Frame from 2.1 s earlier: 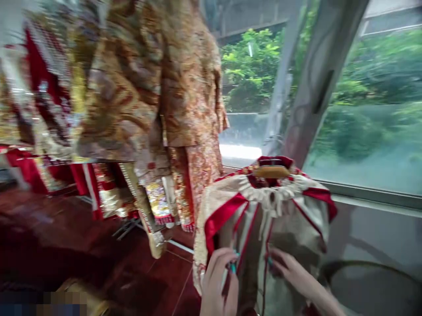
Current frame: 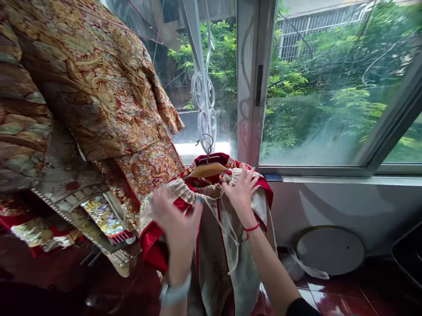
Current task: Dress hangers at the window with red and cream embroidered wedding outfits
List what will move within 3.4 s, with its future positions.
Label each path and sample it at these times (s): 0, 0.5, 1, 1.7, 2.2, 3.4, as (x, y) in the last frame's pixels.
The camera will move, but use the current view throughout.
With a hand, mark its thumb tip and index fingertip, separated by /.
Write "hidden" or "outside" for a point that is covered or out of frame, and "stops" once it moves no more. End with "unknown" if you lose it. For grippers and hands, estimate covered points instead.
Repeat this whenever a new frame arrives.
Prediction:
cream skirt with red trim: (214, 246) (214, 237) (213, 243) (215, 242) (212, 242) (220, 242)
left hand: (189, 206)/(161, 191) (182, 191)/(178, 180) (215, 199)/(219, 199) (218, 199)/(225, 198) (219, 202)/(223, 203) (177, 194)/(151, 188)
right hand: (229, 181)/(243, 168) (244, 172)/(241, 166) (224, 201)/(222, 197) (228, 202)/(226, 201) (229, 203)/(224, 204) (251, 170)/(245, 166)

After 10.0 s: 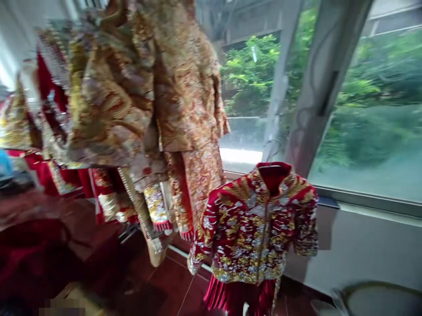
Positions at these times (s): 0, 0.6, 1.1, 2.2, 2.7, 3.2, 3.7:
red embroidered jacket: (257, 226) (257, 226) (257, 228) (274, 245) (266, 221) (201, 223) (194, 284)

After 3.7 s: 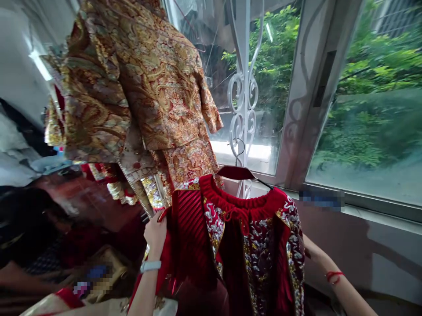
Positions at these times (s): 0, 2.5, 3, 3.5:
red embroidered jacket: (165, 259) outside outside (78, 279)
right hand: (290, 232)/(286, 232) outside outside (226, 256)/(226, 256)

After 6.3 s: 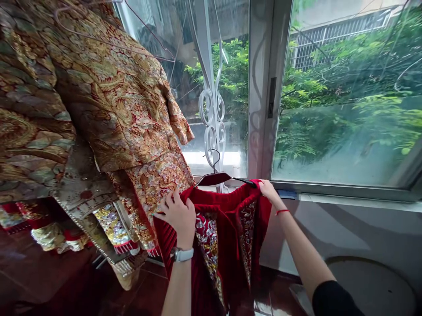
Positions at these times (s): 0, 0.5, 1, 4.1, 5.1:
red pleated embroidered skirt: (218, 246) (211, 278) hidden (244, 314) (215, 270)
left hand: (187, 197)/(180, 190) (161, 266)/(169, 265) unknown
right hand: (255, 184)/(252, 187) (248, 230)/(249, 236) (64, 281)/(56, 283) (273, 226)/(265, 218) (252, 196)/(239, 185)

